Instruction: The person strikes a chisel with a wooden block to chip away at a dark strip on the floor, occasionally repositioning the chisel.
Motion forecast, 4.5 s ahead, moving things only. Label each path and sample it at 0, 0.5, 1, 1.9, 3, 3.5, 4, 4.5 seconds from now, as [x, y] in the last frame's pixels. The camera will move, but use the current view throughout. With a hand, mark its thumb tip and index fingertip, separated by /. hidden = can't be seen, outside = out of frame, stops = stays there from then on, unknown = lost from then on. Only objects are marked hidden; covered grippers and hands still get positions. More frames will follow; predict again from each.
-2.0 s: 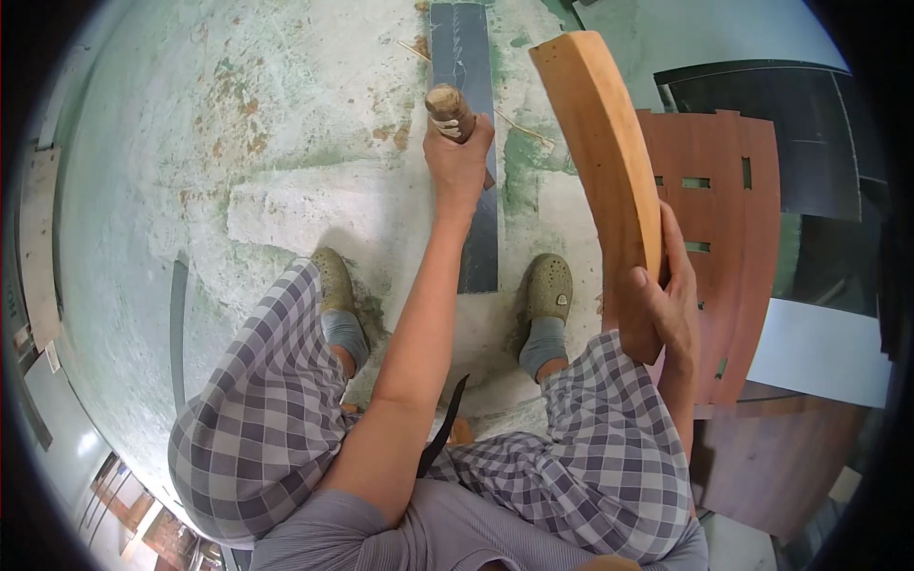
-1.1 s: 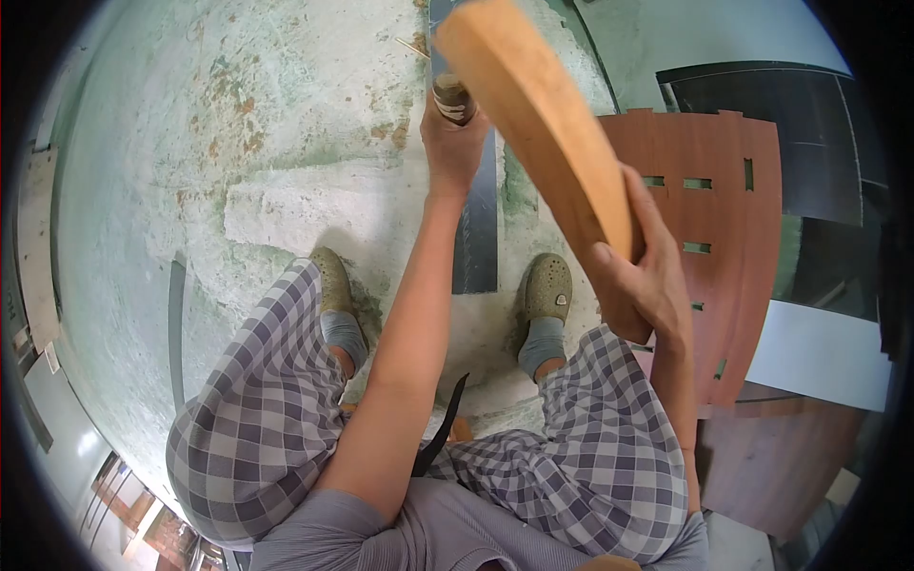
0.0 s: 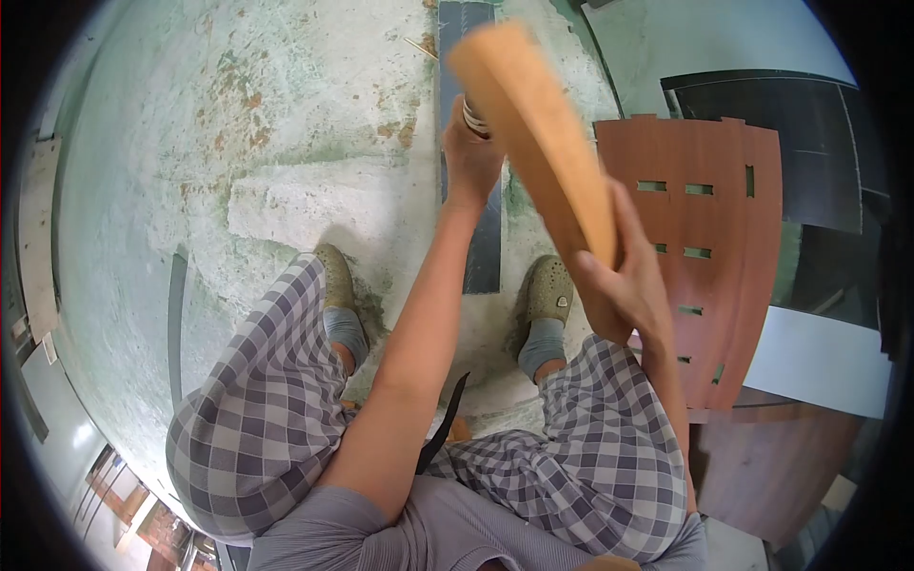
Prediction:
wooden block: [557, 168] [601, 187] [586, 189] [581, 202] [606, 166] [602, 152] [545, 160] [520, 191]
wooden-handled chisel: [476, 124] [499, 122] [514, 131] [513, 133] [455, 124] [465, 130] [469, 138] hidden
left hand: [509, 114]/[491, 105] [522, 117]/[507, 107] [547, 131]/[523, 115] [544, 135]/[522, 121] [479, 116]/[452, 103] [490, 124]/[462, 112] [505, 132]/[475, 119] [489, 160]/[477, 143]
right hand: [579, 260]/[610, 184] [615, 270]/[642, 205] [597, 279]/[633, 207] [594, 285]/[624, 221] [619, 305]/[652, 197] [615, 273]/[654, 157] [584, 270]/[615, 174] [561, 285]/[581, 201]

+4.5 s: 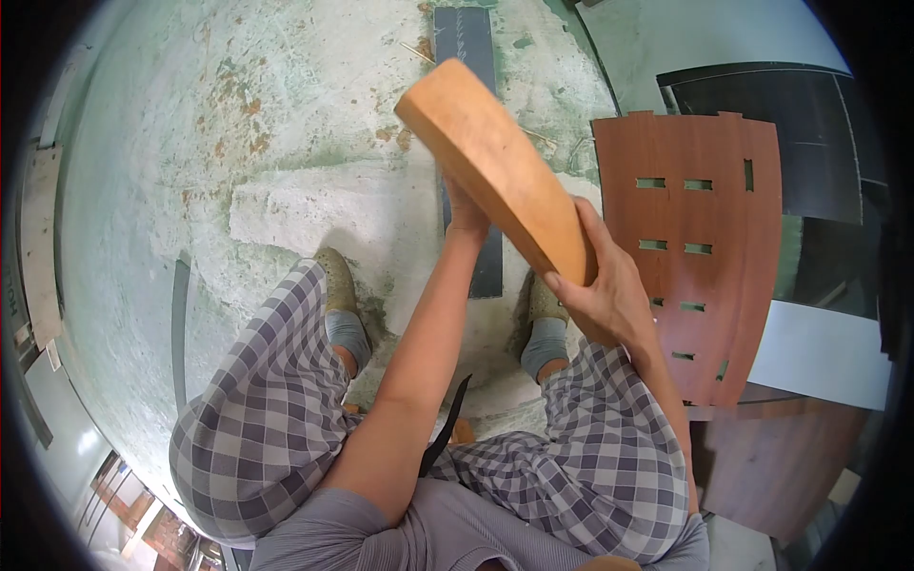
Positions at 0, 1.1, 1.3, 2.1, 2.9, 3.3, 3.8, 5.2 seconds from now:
wooden block: [514, 188] [594, 153] [575, 174] [576, 188] [572, 193] [563, 191] [570, 179] [629, 164]
wooden-handled chisel: hidden [503, 129] [497, 129] [514, 145] [507, 139] [505, 138] [517, 134] [492, 119]
left hand: [486, 160]/[473, 143] [524, 133]/[507, 112] [520, 132]/[503, 114] [539, 150]/[527, 121] [538, 142]/[518, 119] [539, 141]/[520, 126] [540, 134]/[526, 114] [513, 120]/[494, 109]
right hand: [558, 281]/[576, 197] [609, 268]/[639, 187] [596, 269]/[623, 195] [596, 275]/[621, 210] [593, 280]/[617, 211] [583, 275]/[607, 209] [603, 262]/[622, 196] [644, 260]/[667, 196]

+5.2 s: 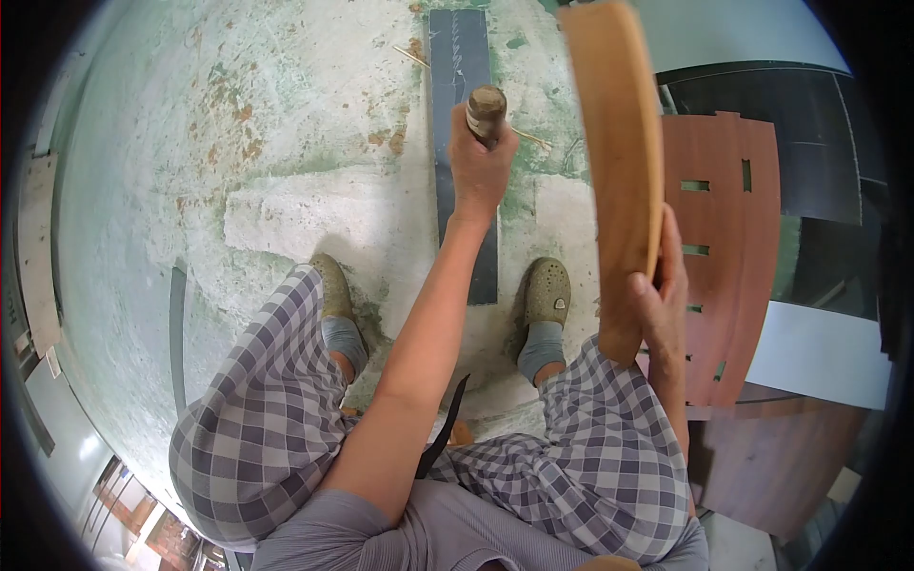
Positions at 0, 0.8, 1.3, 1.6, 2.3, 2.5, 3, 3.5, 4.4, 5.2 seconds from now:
wooden block: [626, 171] [565, 175] [570, 174] [560, 168] [561, 203] [583, 191] [532, 185] [535, 200] [545, 194] [598, 174]
wooden-handled chisel: [486, 124] [490, 133] [491, 134] [488, 134] [481, 133] [476, 137] hidden hidden hidden [514, 142]
left hand: [506, 125]/[487, 114] [518, 133]/[500, 119] [514, 137]/[499, 126] [522, 155]/[507, 132] [521, 132]/[498, 116] [501, 137]/[481, 125] [507, 141]/[482, 129] [498, 143]/[473, 135] [510, 152]/[490, 133] [533, 146]/[518, 132]
right hand: [640, 271]/[664, 202] [590, 277]/[614, 199] [601, 282]/[625, 199] [603, 298]/[621, 204] [590, 282]/[612, 214] [602, 271]/[626, 207] [567, 281]/[597, 197] [569, 287]/[591, 206] [574, 288]/[606, 205] [614, 285]/[641, 203]

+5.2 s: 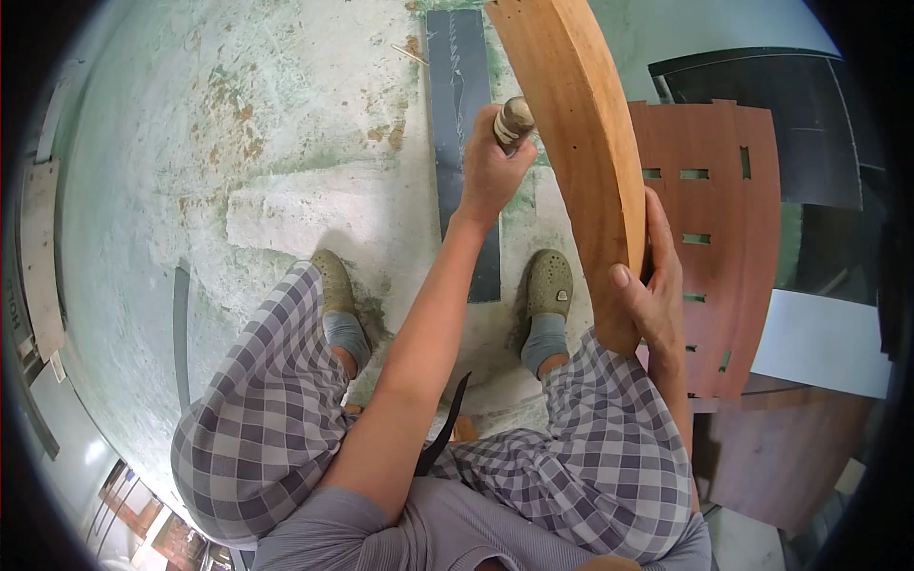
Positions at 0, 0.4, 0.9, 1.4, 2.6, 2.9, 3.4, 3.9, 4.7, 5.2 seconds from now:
wooden block: [593, 157] [590, 164] [575, 172] [585, 166] [561, 178] [551, 187] [534, 181] [553, 179] [618, 144] [549, 189]
right hand: [612, 267]/[638, 187] [613, 271]/[634, 190] [599, 271]/[625, 193] [606, 269]/[630, 191] [591, 276]/[614, 200] [581, 279]/[607, 204] [570, 273]/[592, 198] [585, 273]/[605, 197] [626, 276]/[662, 186] [577, 278]/[606, 202]

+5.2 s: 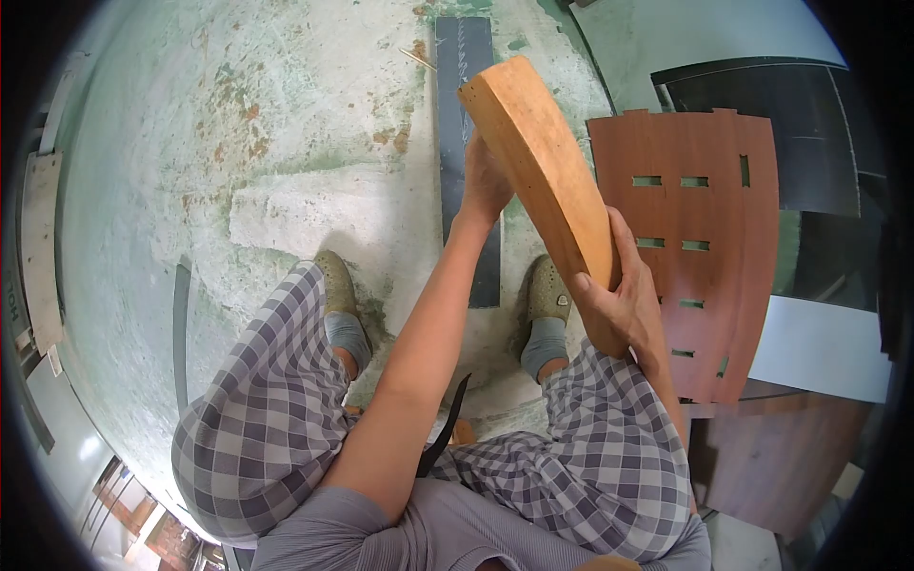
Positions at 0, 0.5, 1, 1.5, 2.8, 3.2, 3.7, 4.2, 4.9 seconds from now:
wooden block: [553, 194] [608, 166] [613, 167] [618, 169] [593, 188] [579, 185] [562, 182] [629, 166] [580, 198]
wooden-handled chisel: [520, 136] [515, 136] [501, 135] [539, 140] [530, 141] [524, 138] [524, 137] [524, 135] [505, 138]
left hand: [525, 146]/[515, 125] [533, 144]/[518, 128] [522, 143]/[508, 130] [555, 148]/[543, 134] [550, 151]/[538, 132] [552, 149]/[537, 123] [544, 139]/[531, 116] [542, 148]/[530, 130] [539, 148]/[523, 129]
right hand: [579, 281]/[608, 208] [624, 275]/[653, 198] unknown

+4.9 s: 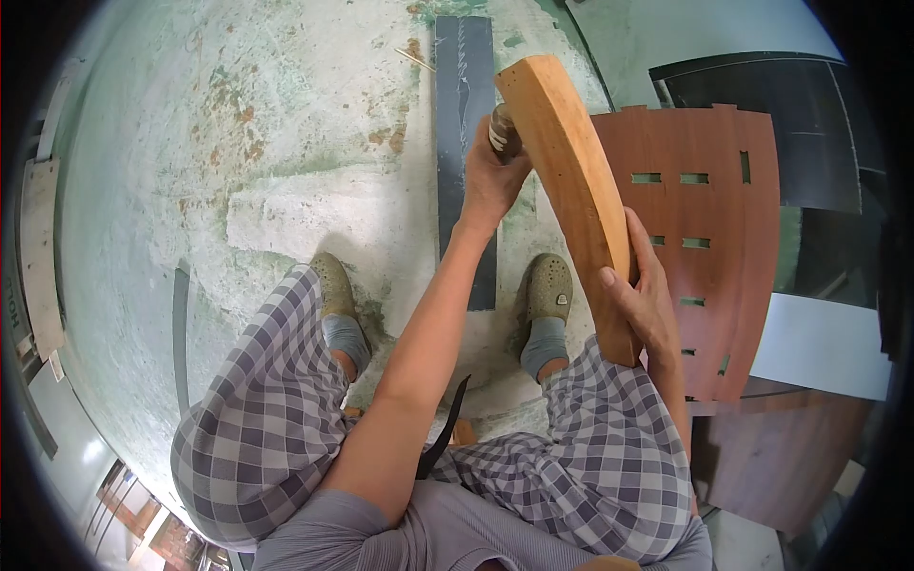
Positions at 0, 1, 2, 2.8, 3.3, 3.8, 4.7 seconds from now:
wooden block: [578, 197] [569, 200] [558, 198] [571, 208] [560, 238] [569, 251] [616, 180]
left hand: [536, 146]/[520, 127] [530, 140]/[508, 117] [532, 144]/[504, 117] [513, 142]/[501, 125] [523, 142]/[508, 127] [522, 148]/[506, 132] [511, 141]/[493, 127]
right hand: [603, 275]/[625, 212] [595, 281]/[620, 212] [583, 281]/[610, 212] [589, 265]/[610, 213] [567, 281]/[586, 243] [576, 281]/[588, 254] [631, 272]/[652, 202]

